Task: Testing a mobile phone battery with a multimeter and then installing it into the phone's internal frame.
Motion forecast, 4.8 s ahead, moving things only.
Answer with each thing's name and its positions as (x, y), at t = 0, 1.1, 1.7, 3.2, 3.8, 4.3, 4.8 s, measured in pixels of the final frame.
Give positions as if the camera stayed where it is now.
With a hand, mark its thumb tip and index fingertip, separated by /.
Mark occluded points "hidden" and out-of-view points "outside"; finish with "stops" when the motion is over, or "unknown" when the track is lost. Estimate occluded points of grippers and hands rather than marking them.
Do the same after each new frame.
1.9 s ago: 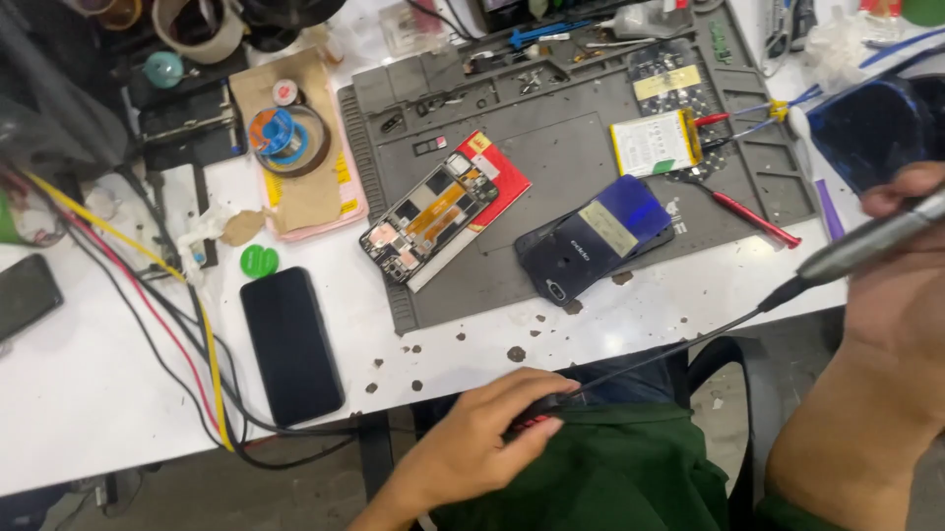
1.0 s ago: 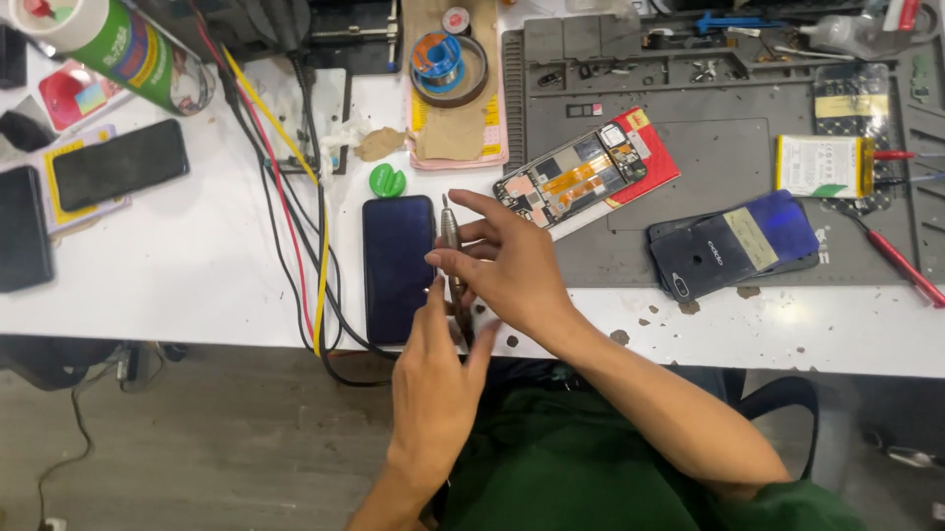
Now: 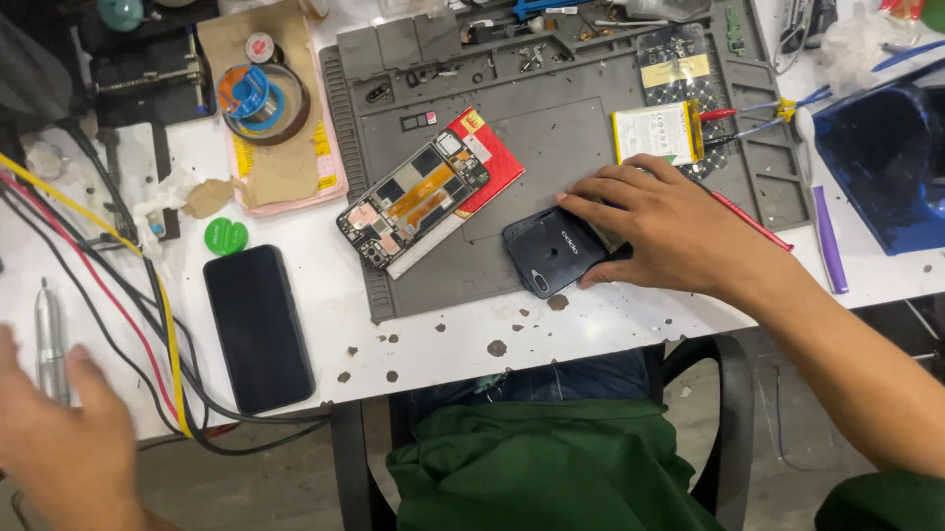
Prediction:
blue phone back cover: (579, 236) (419, 121) (292, 189) (296, 176) stops
opened phone internal frame: (413, 199) (484, 238) (491, 252) (507, 219) (503, 222) (495, 225) (495, 225)
flat red box: (470, 177) (551, 234) (558, 199) (567, 220) (565, 220) (591, 232) (591, 232)
red screwdriver: (753, 224) (753, 224) (753, 224) (730, 195) (760, 219) (785, 211) (793, 214)
right hand: (585, 287)/(561, 195) (423, 176)/(410, 71) (290, 225)/(249, 151) (733, 222)/(732, 215) (762, 232)/(753, 217) (790, 237)/(803, 217) (794, 238)/(805, 225)

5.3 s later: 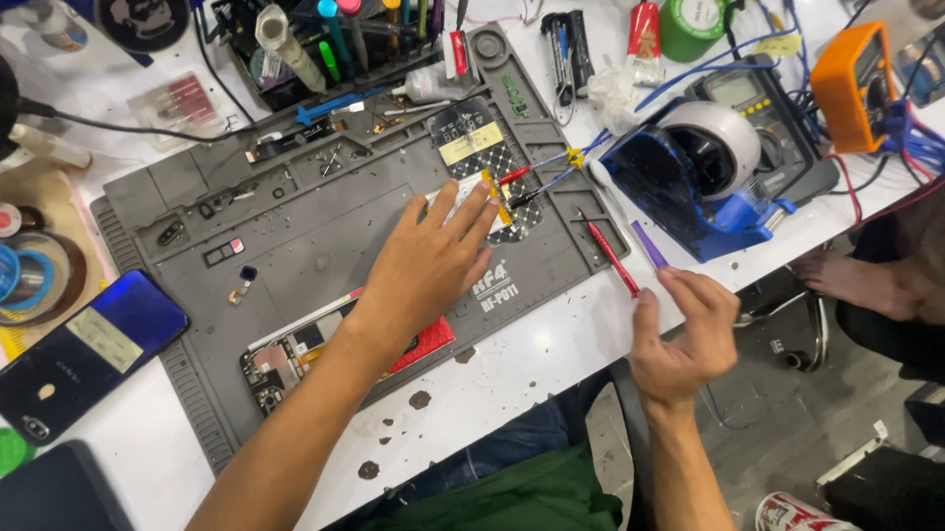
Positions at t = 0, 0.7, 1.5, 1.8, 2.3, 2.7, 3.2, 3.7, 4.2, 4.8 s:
left hand: (486, 247)/(495, 201) (467, 249)/(493, 198) (468, 252)/(493, 201) (468, 252)/(492, 201) (468, 254)/(493, 205) (471, 247)/(494, 197) (473, 251)/(493, 198) (478, 248)/(495, 197) (494, 251)/(508, 198) (495, 320)/(521, 274)
right hand: (661, 277)/(671, 264) outside outside outside outside outside outside outside (879, 81)/(879, 54) (878, 91)/(860, 83)

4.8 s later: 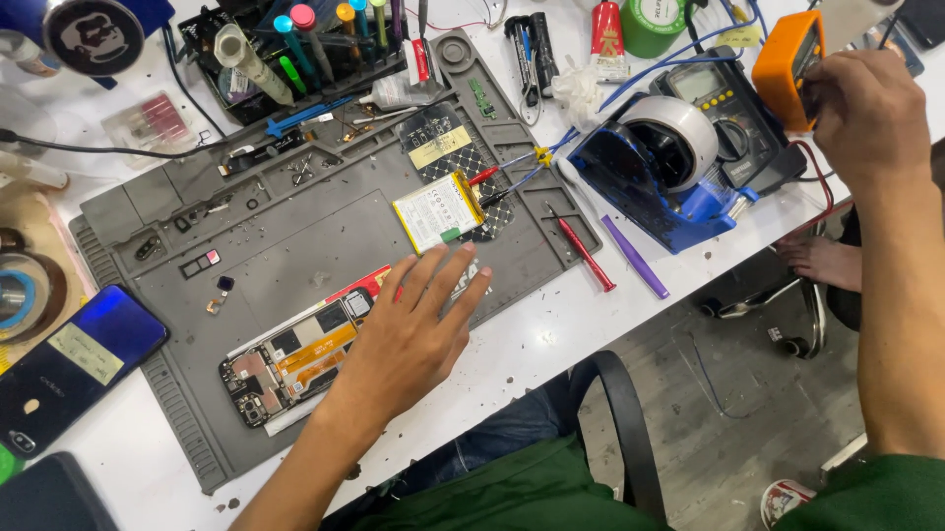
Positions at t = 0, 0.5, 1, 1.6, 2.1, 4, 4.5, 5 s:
orange multimeter: (794, 71) (795, 55) (827, 338) (526, 289) (536, 286) (521, 270) stops
left hand: (465, 321)/(485, 275) (466, 321)/(490, 280) (686, 417)/(675, 346) (515, 354)/(519, 302) (512, 350)/(540, 298) (667, 487)/(703, 480) (780, 340)/(789, 332) (642, 344)/(665, 263)
right hand: (835, 79)/(816, 72) (794, 94)/(826, 23) (793, 423)/(792, 299) (501, 318)/(561, 241) (700, 290)/(657, 305) outside (859, 302)/(842, 269) (700, 339)/(700, 334)

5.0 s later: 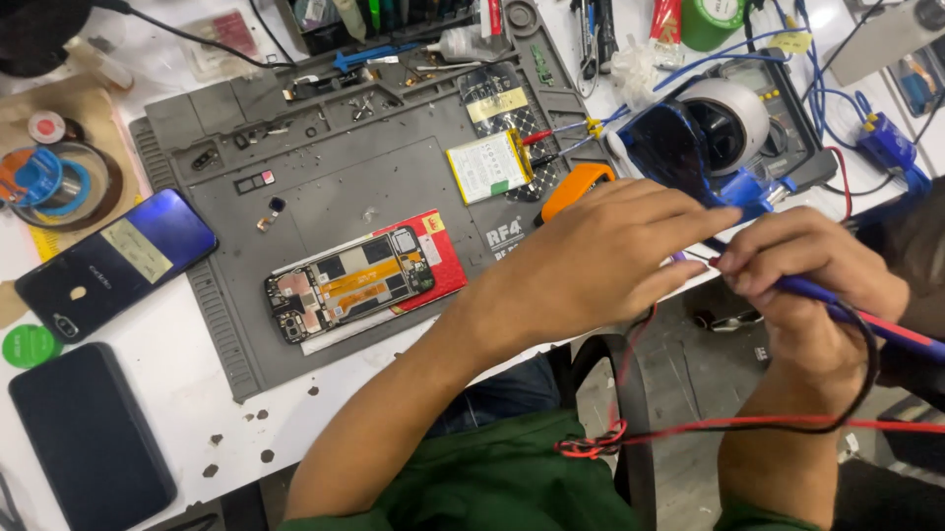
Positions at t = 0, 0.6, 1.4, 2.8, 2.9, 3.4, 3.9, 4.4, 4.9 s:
test probe with red lead: (842, 308) (732, 178) (608, 133) (604, 132) stops
test probe with black lead: (783, 280) (521, 104) (505, 147) (508, 162) stops
left hand: (700, 284)/(738, 204) (552, 120)/(558, 107) (522, 151)/(530, 147) (525, 170)/(524, 161) stops
right hand: (753, 285)/(752, 283) (648, 157)/(661, 148) (558, 150)/(558, 137) (550, 146)/(555, 139) stops

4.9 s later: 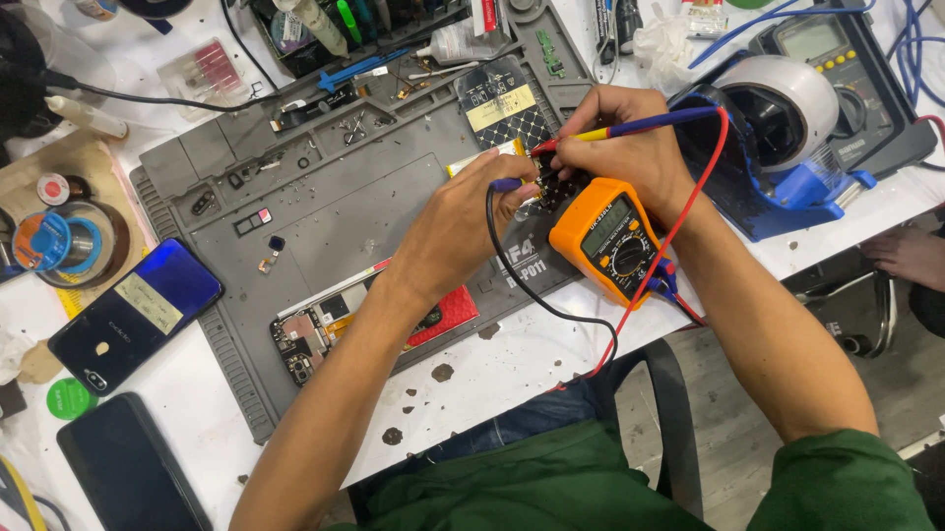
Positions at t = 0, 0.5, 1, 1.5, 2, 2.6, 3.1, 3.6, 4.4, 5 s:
orange multimeter: (610, 242) (610, 242) (610, 242) (610, 242) (610, 242) (610, 242) (610, 242) (681, 268) (729, 271) (690, 266)
test probe with red lead: (625, 128) (618, 124) (620, 122) (618, 123) (618, 123) (715, 184) (914, 444) outside hidden hidden
test probe with black lead: (512, 184) (515, 182) (513, 181) (514, 181) (513, 182) (533, 248) (805, 433) outside hidden hidden
left hand: (533, 192)/(533, 180) (536, 189)/(532, 178) (535, 188)/(535, 172) (538, 189)/(533, 178) (536, 190)/(534, 175) (571, 244)/(566, 222) (823, 395)/(883, 378) (659, 285)/(723, 272) (682, 294)/(761, 241) (508, 217)/(487, 143)
right hand: (560, 150)/(564, 144) (557, 149)/(560, 142) (556, 148)/(560, 142) (556, 149)/(559, 142) (556, 149)/(559, 142) (623, 149)/(630, 140) (881, 454)/(807, 355) (938, 395)/outside (837, 305)/(847, 291) (561, 176)/(556, 171)

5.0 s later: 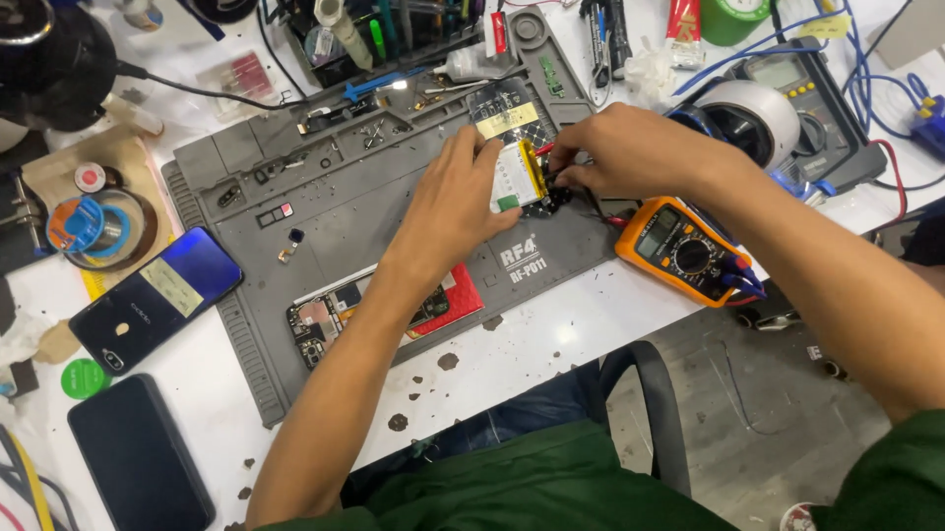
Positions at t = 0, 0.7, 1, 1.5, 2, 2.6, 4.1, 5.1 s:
white and yellow phone battery: (509, 177) (500, 170) (499, 177) (441, 225) (415, 211) (425, 231) (432, 229) (453, 240)
red alligator clip: (545, 149) (545, 149) (542, 156) (520, 95) stops
left hand: (514, 219)/(496, 151) (499, 214)/(490, 139) (494, 215)/(488, 147) (473, 262)/(417, 222) (360, 237)/(348, 221) (365, 247)/(357, 247) (355, 244)/(351, 251) (369, 264)/(363, 266)
right hand: (563, 181)/(558, 177) (550, 136)/(551, 116) (543, 151)/(536, 156) (520, 225)/(504, 165) (421, 224)/(408, 203) (422, 240)/(417, 219) (428, 244)/(429, 211) (429, 251)/(418, 240)

